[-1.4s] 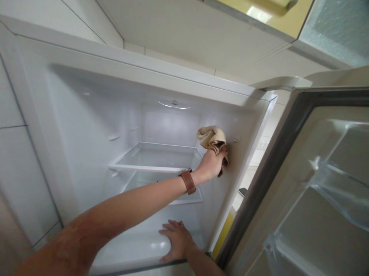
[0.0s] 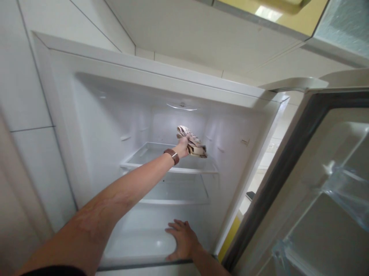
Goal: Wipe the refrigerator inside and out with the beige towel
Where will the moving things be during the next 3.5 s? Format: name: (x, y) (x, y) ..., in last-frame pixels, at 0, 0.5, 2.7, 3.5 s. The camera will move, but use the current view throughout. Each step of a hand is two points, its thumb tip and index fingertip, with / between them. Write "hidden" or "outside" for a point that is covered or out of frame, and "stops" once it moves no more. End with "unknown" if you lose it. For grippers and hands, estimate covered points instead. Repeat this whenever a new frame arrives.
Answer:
beige patterned towel: (191, 141) (161, 119) (154, 199) outside
left hand: (191, 134)/(196, 136) (172, 122)/(167, 116) (137, 189)/(155, 186) outside
right hand: (167, 263)/(166, 230) (167, 257)/(165, 232) (167, 263)/(166, 235) outside/(185, 275)

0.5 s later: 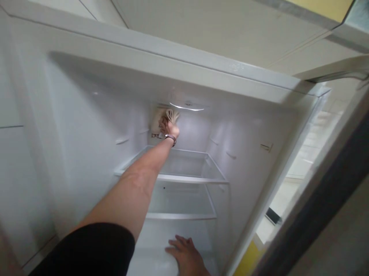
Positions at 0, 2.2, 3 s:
beige patterned towel: (164, 120) (153, 221) hidden
left hand: (175, 124)/(170, 118) (132, 208)/(155, 201) unknown
right hand: outside/(165, 251) outside/(167, 255) outside

